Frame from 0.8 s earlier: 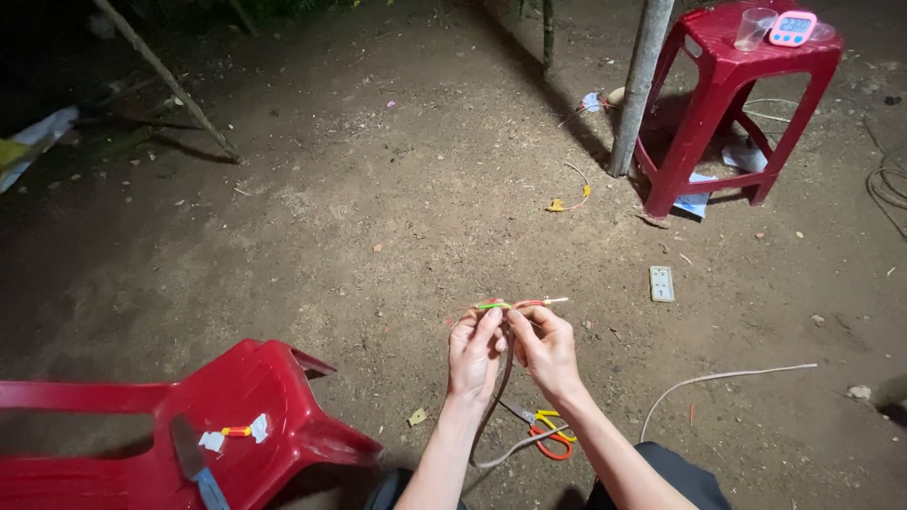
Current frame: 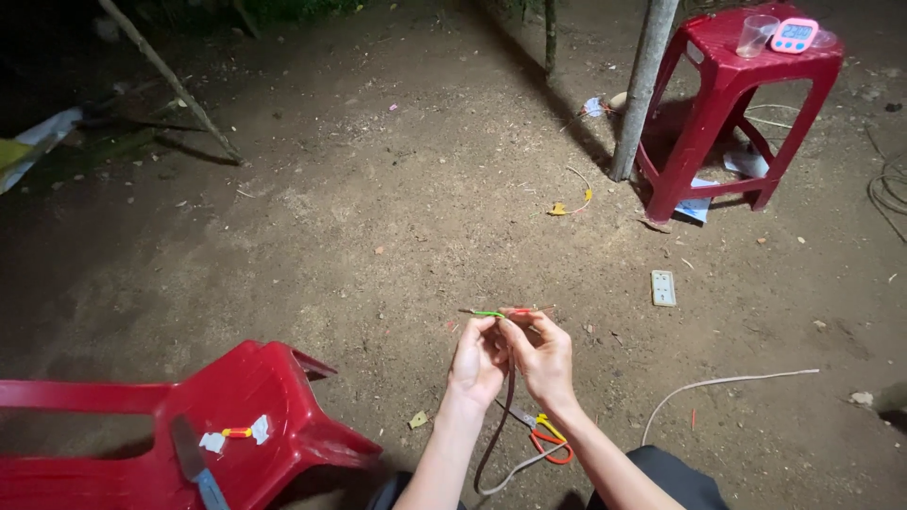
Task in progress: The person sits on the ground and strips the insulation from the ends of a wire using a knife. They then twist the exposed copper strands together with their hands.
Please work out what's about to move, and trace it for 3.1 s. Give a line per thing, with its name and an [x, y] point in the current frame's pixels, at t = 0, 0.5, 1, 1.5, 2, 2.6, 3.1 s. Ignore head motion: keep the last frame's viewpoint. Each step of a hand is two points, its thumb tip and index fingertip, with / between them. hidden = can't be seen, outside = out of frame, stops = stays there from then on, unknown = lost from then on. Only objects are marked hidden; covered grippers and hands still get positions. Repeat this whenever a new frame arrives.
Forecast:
left hand: [490, 322]/[496, 318] [489, 315]/[493, 319] [510, 319]/[507, 311] [502, 320]/[498, 310] stops
right hand: [499, 323]/[502, 317] [511, 316]/[508, 309] [520, 315]/[524, 316] [522, 310]/[517, 314] [520, 316]/[514, 317] [517, 315]/[523, 325] [516, 321]/[512, 313]

